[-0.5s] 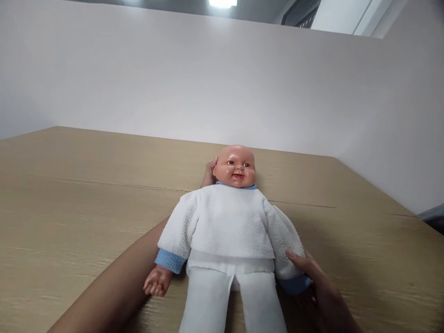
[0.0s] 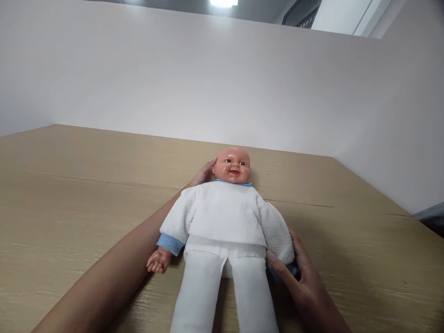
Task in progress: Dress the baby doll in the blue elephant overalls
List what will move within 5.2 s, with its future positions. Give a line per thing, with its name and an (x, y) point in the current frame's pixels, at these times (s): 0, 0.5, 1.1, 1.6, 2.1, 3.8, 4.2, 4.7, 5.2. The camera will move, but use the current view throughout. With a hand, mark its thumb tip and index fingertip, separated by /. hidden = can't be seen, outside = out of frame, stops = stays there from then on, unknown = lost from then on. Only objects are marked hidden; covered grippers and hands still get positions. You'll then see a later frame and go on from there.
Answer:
baby doll in white outfit: (226, 229) (225, 228) (225, 227) (225, 226) (224, 232) (217, 257) stops
left hand: (221, 158)/(232, 159) (221, 160)/(234, 164) (221, 162)/(233, 168) (221, 162)/(234, 170) (196, 172)/(207, 171) unknown

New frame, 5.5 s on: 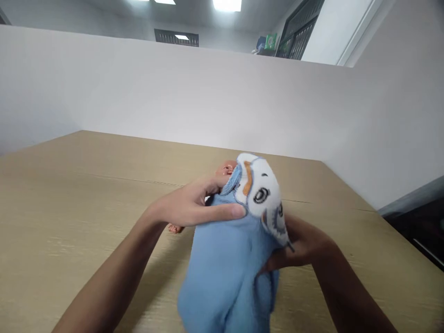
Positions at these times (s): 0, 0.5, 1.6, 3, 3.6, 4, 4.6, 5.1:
baby doll in white outfit: (221, 190) (221, 190) (221, 190) (221, 190) (221, 190) (221, 190) (222, 218) (225, 210)
blue elephant overalls: (234, 250) (245, 258) (253, 256) (220, 306) (219, 309) (211, 302) (214, 272) (221, 284)
left hand: (239, 223)/(235, 212) (222, 245)/(218, 231) (218, 239)/(211, 235) (203, 295)/(207, 272) (203, 296)/(201, 284) (194, 305)/(197, 280) (191, 255)/(199, 237) (182, 269)/(191, 235)
right hand: (263, 287)/(233, 236) (283, 308)/(251, 275) (292, 322)/(246, 268) (229, 299)/(219, 280) (224, 299)/(229, 306) (216, 303)/(209, 278) (217, 288)/(212, 245) (241, 269)/(246, 254)

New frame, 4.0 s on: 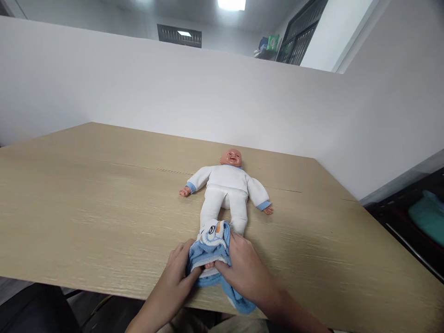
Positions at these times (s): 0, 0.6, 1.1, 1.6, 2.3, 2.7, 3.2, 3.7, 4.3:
blue elephant overalls: (215, 259) (218, 236) (224, 243) (229, 247) (234, 239) (235, 239) (236, 232) (237, 231) (239, 229)
left hand: (202, 261)/(203, 246) (200, 222)/(206, 212) (194, 230)/(199, 209) (240, 221)/(239, 218) (237, 232)/(244, 229) (234, 228)/(237, 228) (239, 219)/(242, 223) (232, 232)/(240, 230) (238, 233)/(246, 227)
right hand: (220, 259)/(214, 242) (221, 246)/(217, 217) (240, 231)/(244, 225) (250, 241)/(241, 239) (257, 246)/(244, 240) (257, 238)/(242, 241) (257, 229)/(243, 228) (255, 222)/(245, 227) (256, 238)/(248, 218)

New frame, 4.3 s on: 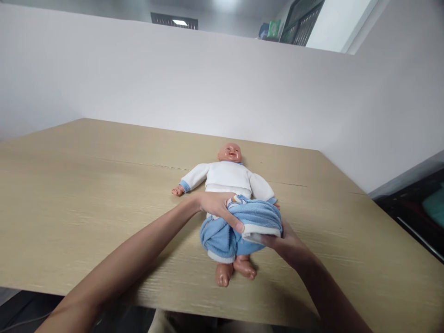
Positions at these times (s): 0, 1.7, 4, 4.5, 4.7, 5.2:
blue elephant overalls: (240, 228) (245, 257) (219, 216) (218, 215) (218, 207) (217, 213)
left hand: (239, 233)/(248, 225) (240, 263)/(245, 228) (207, 185)/(205, 190) (212, 186)/(211, 185) (213, 177)/(210, 178) (205, 183)/(204, 186)

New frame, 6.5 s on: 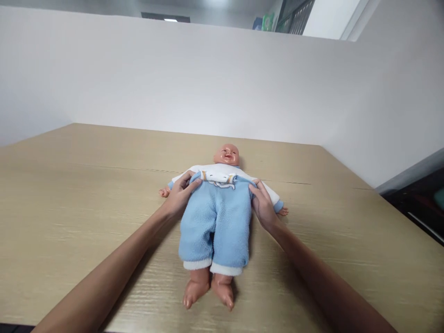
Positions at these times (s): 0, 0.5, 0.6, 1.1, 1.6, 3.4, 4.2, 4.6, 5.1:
blue elephant overalls: (216, 217) (218, 217) (218, 217) (219, 217) (220, 218) (222, 223) stops
left hand: (202, 180)/(200, 184) (199, 183)/(200, 186) (199, 181)/(202, 183) (197, 179)/(204, 178) (199, 186)/(204, 186) (197, 178)/(199, 184) (192, 179)/(193, 177) (193, 187)/(193, 179) (185, 173)/(186, 175)
right hand: (250, 185)/(249, 191) (248, 194)/(244, 193) (247, 193)/(244, 190) (253, 189)/(248, 186) (249, 197)/(247, 199) (252, 182)/(249, 187) (189, 177)/(185, 179) (206, 167)/(195, 160) (201, 166)/(198, 164)

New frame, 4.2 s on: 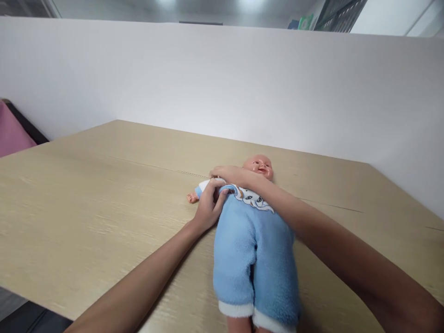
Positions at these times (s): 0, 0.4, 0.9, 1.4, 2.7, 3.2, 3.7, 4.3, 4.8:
baby doll in white outfit: (254, 217) (254, 216) (253, 216) (253, 213) (253, 211) (254, 211) (253, 208) (250, 209) (249, 210)
blue elephant overalls: (254, 248) (254, 247) (253, 244) (250, 242) (251, 240) (253, 240) (250, 238) (244, 239) (244, 235)
left hand: (226, 190)/(226, 188) (225, 199)/(228, 190) (218, 183)/(218, 183) (225, 180)/(223, 183) (239, 172)/(235, 177) unknown
right hand: (218, 185)/(213, 187) (239, 177)/(229, 169) (235, 177)/(231, 174) (250, 183)/(255, 186) (261, 185)/(264, 185) (261, 184)/(260, 183) (259, 181)/(263, 184) (263, 188)/(268, 190) (314, 238)/(318, 221)

